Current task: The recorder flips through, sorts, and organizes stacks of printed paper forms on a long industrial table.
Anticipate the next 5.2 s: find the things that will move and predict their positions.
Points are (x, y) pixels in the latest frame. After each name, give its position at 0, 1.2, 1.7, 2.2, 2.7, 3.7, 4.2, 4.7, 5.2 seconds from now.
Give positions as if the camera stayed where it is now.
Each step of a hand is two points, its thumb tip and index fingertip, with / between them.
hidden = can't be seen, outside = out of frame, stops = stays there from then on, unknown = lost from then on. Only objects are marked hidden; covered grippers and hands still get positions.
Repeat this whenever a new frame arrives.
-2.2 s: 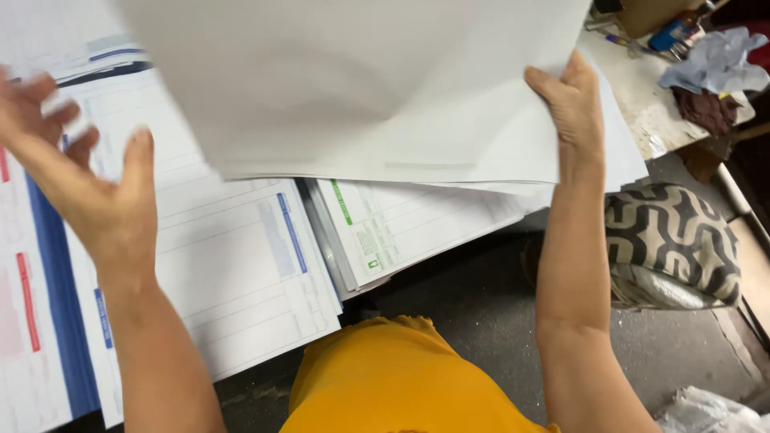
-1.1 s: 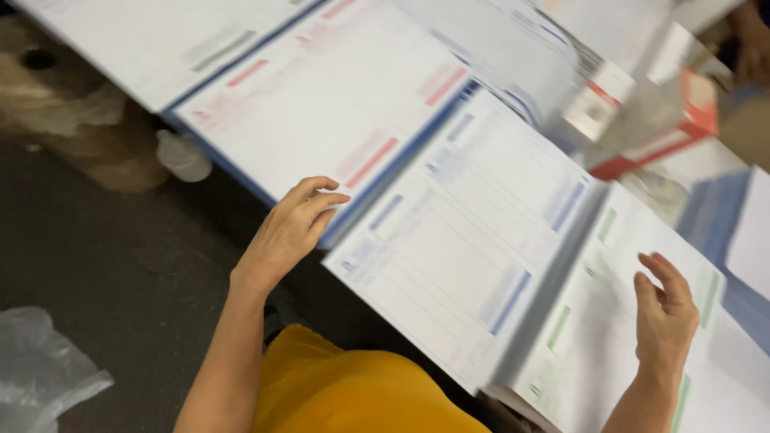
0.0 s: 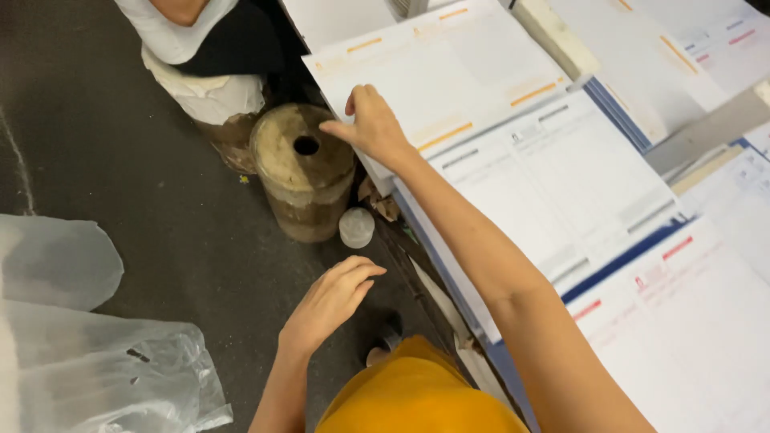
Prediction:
bundle of forms with orange-printed top sheet: (436, 75) (541, 137) (541, 197) (540, 193) (665, 313) (685, 366) outside outside outside
bundle of forms with orange-printed top sheet: hidden (412, 75) (441, 47) (434, 78) (531, 156) (588, 201) (633, 313) (669, 352) (684, 352)
left hand: (368, 278)/(375, 267) (357, 116)/(362, 111) (391, 74)/(405, 59) (430, 157)/(443, 158) (440, 227)/(448, 226) (512, 226)/(536, 207) (557, 413)/(575, 412) (566, 399)/(568, 392) (597, 370)/(607, 361)
right hand: (325, 126)/(354, 110) (498, 207)/(482, 185) (456, 275)/(461, 268) (541, 267)/(562, 257) (581, 378)/(573, 365) outside outside outside outside

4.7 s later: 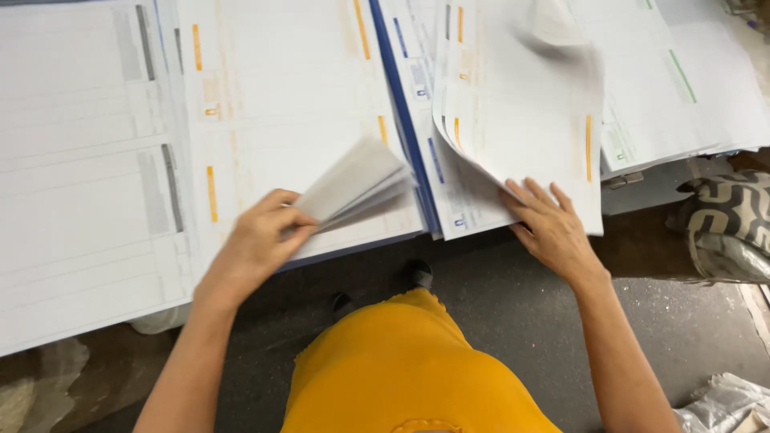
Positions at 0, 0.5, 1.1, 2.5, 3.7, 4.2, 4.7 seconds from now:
bundle of forms with orange-printed top sheet: (523, 108) (556, 100) (677, 31) (735, 43) (709, 29) outside outside
bundle of forms with orange-printed top sheet: (295, 120) (266, 124) (469, 123) (601, 61) hidden hidden hidden
left hand: (312, 229)/(311, 222) (252, 215)/(239, 205) (524, 234)/(534, 218) (621, 155)/(658, 121) (684, 95)/(670, 96) outside outside
right hand: (520, 221)/(507, 201) (550, 220)/(569, 209) (751, 47)/outside outside (743, 77)/(727, 60) outside outside

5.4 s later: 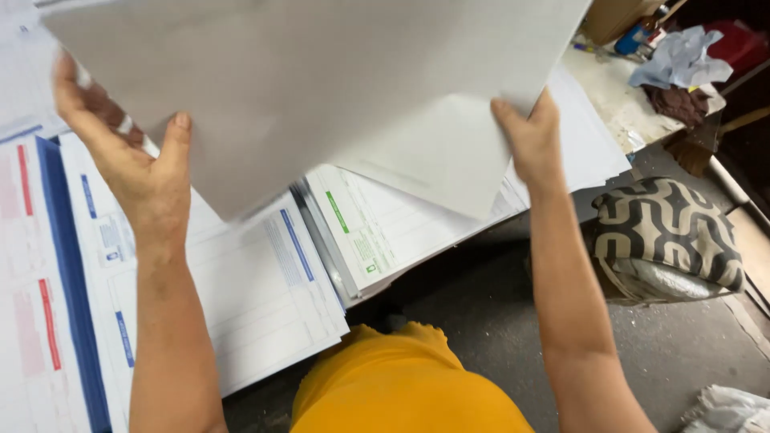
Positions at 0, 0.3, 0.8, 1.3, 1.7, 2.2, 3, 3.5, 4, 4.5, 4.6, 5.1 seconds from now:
bundle of forms with orange-printed top sheet: (325, 84) (482, 124) (534, 124) (479, 129) (479, 129) hidden hidden hidden hidden hidden hidden hidden
left hand: (191, 121)/(88, 72) (264, 275)/(248, 247) (262, 271)/(229, 246) (230, 268)/(189, 239) outside outside outside outside outside outside outside outside
right hand: (497, 103)/(505, 83) (548, 165)/(561, 149) (570, 179)/(596, 167) (447, 184)/(472, 141) (285, 225)/(276, 189) outside outside outside outside outside outside outside

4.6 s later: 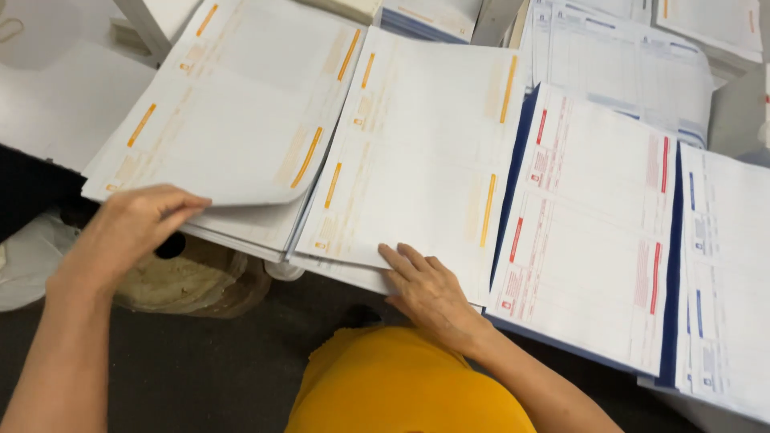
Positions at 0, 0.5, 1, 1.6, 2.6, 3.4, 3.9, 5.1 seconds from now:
bundle of forms with orange-printed top sheet: (419, 162) (435, 158) (573, 167) (637, 212) (608, 214) (615, 221) outside (744, 268)
bundle of forms with orange-printed top sheet: (235, 102) (239, 121) (309, 157) (412, 175) (408, 194) (476, 175) (432, 209) (493, 212)
left hand: (200, 220)/(205, 211) (190, 200)/(181, 197) (341, 227)/(367, 219) (386, 251)/(386, 242) (338, 229)/(324, 235) (383, 307)/(389, 259) (333, 258)/(323, 241) (386, 249)/(362, 237)
right hand: (392, 301)/(387, 271) (417, 269)/(420, 268) (503, 271)/(480, 249) (589, 321)/(579, 295) (595, 315)/(606, 323) (616, 319)/(612, 321) outside (761, 375)/(769, 376)

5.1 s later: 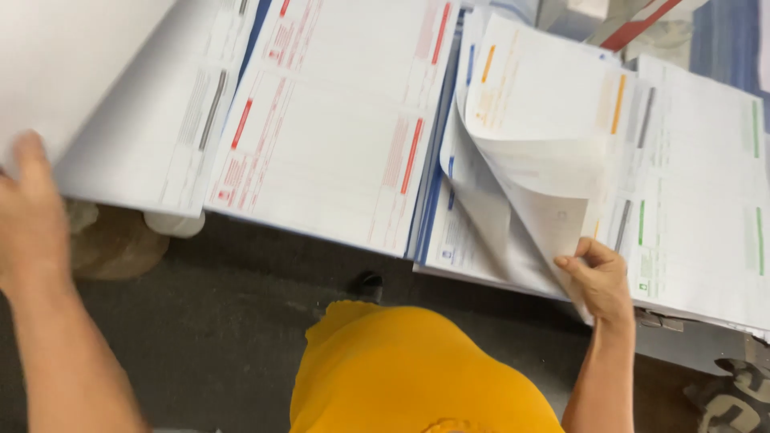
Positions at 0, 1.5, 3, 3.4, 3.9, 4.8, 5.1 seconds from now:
bundle of forms with orange-printed top sheet: (547, 156) (552, 163) (680, 190) (725, 200) (749, 197) (739, 153) (713, 166)
bundle of forms with orange-printed top sheet: (66, 72) (302, 103) (502, 160) (516, 162) (521, 128) (621, 232) (586, 242)
left hand: (43, 150)/(25, 142) (260, 182)/(249, 159) (455, 256)/(448, 248) (461, 260)/(445, 253) (487, 214)/(494, 202) (629, 286)/(630, 282) (611, 289)/(614, 285)
right hand: (556, 260)/(564, 260) (591, 240)/(625, 205) (685, 305)/(683, 303) (760, 265)/outside outside (748, 226)/(730, 215) (722, 250)/(693, 232)

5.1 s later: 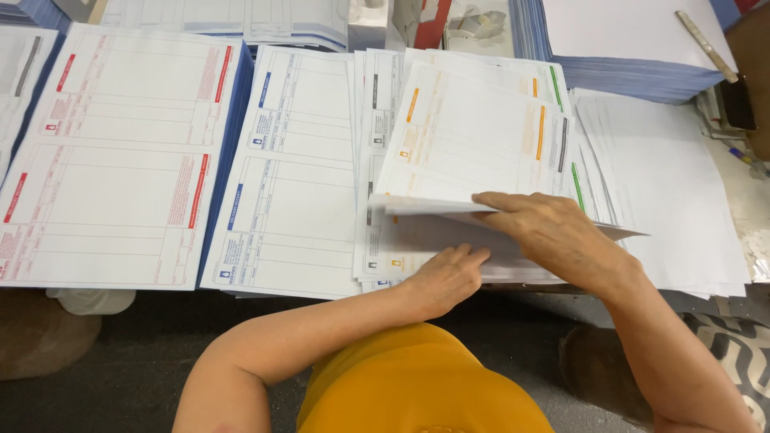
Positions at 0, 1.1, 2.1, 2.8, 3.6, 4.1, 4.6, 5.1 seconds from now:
bundle of forms with orange-printed top sheet: (481, 144) (500, 140) hidden (434, 115) (430, 104) (453, 128) (622, 214) (638, 186)
left hand: (457, 282)/(462, 277) (469, 247)/(462, 245) (241, 76)/(191, 36) (232, 85)/(211, 26) (237, 110)/(178, 63) (324, 95)/(294, 53) (532, 264)/(550, 256) (517, 267)/(529, 260)
right hand: (511, 227)/(484, 213) (499, 238)/(499, 199) unknown

